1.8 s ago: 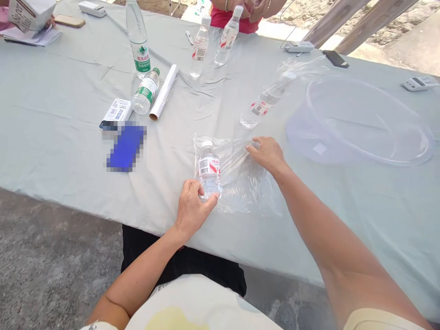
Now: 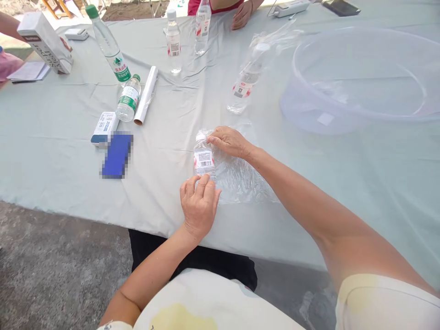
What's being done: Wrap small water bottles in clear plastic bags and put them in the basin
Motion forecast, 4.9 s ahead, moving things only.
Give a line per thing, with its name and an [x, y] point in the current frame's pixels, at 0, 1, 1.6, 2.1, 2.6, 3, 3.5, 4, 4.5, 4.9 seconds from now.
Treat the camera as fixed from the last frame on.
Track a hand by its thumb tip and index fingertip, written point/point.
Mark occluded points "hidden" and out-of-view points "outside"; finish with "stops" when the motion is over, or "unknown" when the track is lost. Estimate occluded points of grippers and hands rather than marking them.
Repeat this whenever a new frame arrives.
small water bottle with red and white label: [204, 163] [255, 168] [276, 169] [255, 158] [218, 144] [229, 113] [232, 76] stops
clear plastic wrap sheet: [232, 172] [256, 169] [277, 171] [259, 155] [220, 142] [231, 111] [233, 70] [237, 66] stops
clear plastic wrap sheet: hidden hidden hidden hidden hidden hidden hidden hidden [382, 42] [213, 154]
left hand: [217, 188]/[216, 188] [318, 240]/[300, 228] [253, 202]/[251, 209] [230, 164]/[248, 171] [191, 149]/[186, 149] [200, 154]/[197, 139] [220, 173]/[226, 171] [219, 169]/[227, 169] [220, 167]/[226, 168] [206, 146]/[211, 149]
right hand: [207, 137]/[207, 147] [243, 137]/[244, 142] [264, 138]/[261, 133] [282, 106]/[272, 113] [227, 118]/[229, 123] [242, 85]/[236, 89] [229, 68]/[237, 39] unknown

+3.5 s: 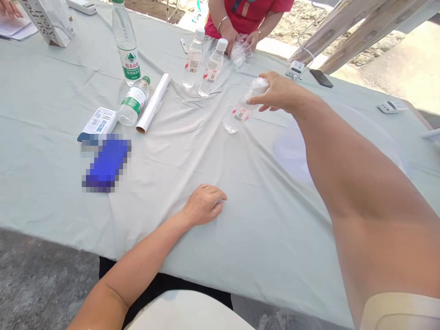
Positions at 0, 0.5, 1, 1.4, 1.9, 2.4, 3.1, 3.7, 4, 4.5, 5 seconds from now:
clear plastic wrap sheet: hidden hidden [371, 123] [222, 188] [217, 204] [223, 202] [229, 197] [228, 195] [228, 208] [237, 206] [245, 202]
left hand: [219, 203]/[226, 202] [220, 200]/[227, 202] [222, 199]/[227, 200] [218, 181]/[217, 179] [227, 191]/[221, 194] [233, 205]/[225, 186] [190, 167]/[187, 170] [194, 175]/[199, 159] [203, 204]/[199, 171] [207, 208]/[203, 166] [211, 180]/[208, 144]

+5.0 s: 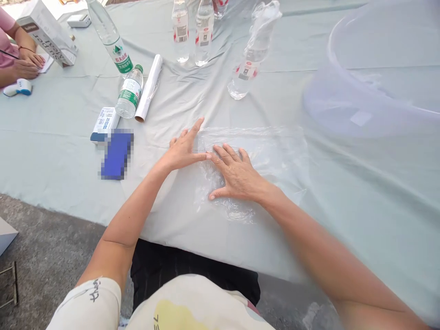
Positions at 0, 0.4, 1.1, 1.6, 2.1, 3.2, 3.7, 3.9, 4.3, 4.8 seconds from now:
small water bottle with red and white label: [203, 33] [203, 33] [206, 42] [179, 123] [231, 169] [221, 180] [213, 182] stops
left hand: [211, 157]/[204, 119] [205, 78]/[197, 68] [210, 61]/[202, 54] [184, 130]/[181, 127] [233, 169]/[233, 170] [225, 166]/[215, 160] [207, 156]/[206, 148] [205, 158]/[205, 151] [198, 157]/[196, 145] [207, 211]/[206, 220]
right hand: [207, 196]/[206, 154] [208, 201]/[203, 161] [206, 200]/[204, 160] [206, 196]/[205, 152] [207, 190]/[200, 159] [221, 181]/[229, 152] [209, 210]/[217, 163] [216, 210]/[213, 170] [219, 211]/[216, 171] [219, 211]/[219, 170]

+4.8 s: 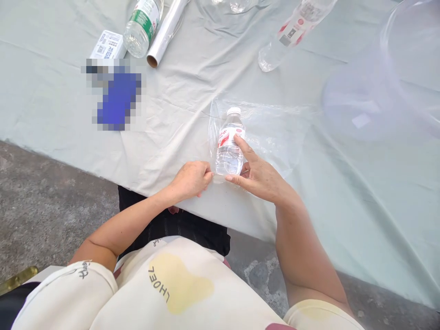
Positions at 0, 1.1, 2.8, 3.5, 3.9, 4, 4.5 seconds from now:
small water bottle with red and white label: [230, 143] [229, 144] [290, 172] [294, 196] [308, 183] [292, 167] outside
clear plastic wrap sheet: [256, 142] [255, 148] [288, 174] [298, 197] [315, 182] [296, 165] outside
left hand: [211, 174]/[209, 182] [226, 173]/[224, 180] [292, 240]/[301, 220] [293, 216]/[276, 182] [275, 173]/[282, 187] [268, 167]/[284, 179] [269, 147]/[274, 161]
right hand: [224, 175]/[232, 136] [233, 111]/[222, 118] [339, 130]/[345, 138] [343, 180]/[359, 174] outside [385, 80]/[407, 66] outside

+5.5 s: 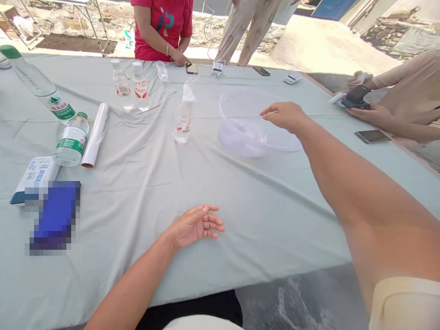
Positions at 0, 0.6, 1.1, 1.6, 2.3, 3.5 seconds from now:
clear plastic wrap sheet: hidden [265, 110] [195, 201] [194, 192] [195, 194] [186, 201]
left hand: [210, 207]/[218, 210] [204, 204]/[214, 205] [158, 179]/[180, 184] [167, 205]/[167, 207] [168, 208]/[173, 206] [167, 215]/[160, 191]
right hand: [272, 95]/[267, 112] [276, 101]/[273, 97] [181, 230]/[188, 235] [185, 227]/[190, 229] [186, 225]/[192, 227] [207, 206]/[202, 204]

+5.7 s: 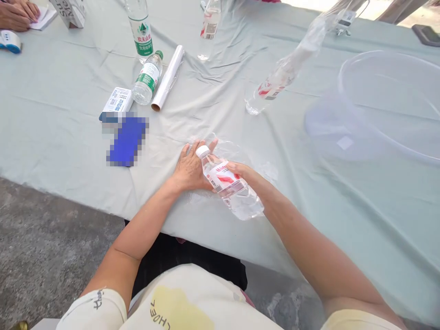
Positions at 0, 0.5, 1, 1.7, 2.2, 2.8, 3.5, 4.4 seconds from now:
small water bottle with red and white label: [231, 184] [235, 173] [231, 175] [213, 168] [219, 170] [241, 171] [239, 167] [253, 170]
clear plastic wrap sheet: [230, 170] [230, 170] [230, 170] [230, 170] [232, 166] [243, 177] [242, 175] [248, 171]
left hand: [217, 187]/[215, 142] [215, 192]/[213, 145] [221, 190]/[213, 149] [181, 149]/[179, 146] [190, 180]/[190, 185] [233, 196]/[233, 183] [247, 204]/[251, 187] unknown
right hand: [221, 162]/[209, 169] [232, 153]/[219, 160] [229, 154]/[216, 158] [210, 154]/[215, 150] [210, 193]/[223, 150] [244, 166]/[230, 149] [243, 141]/[236, 136] [249, 145]/[237, 134]

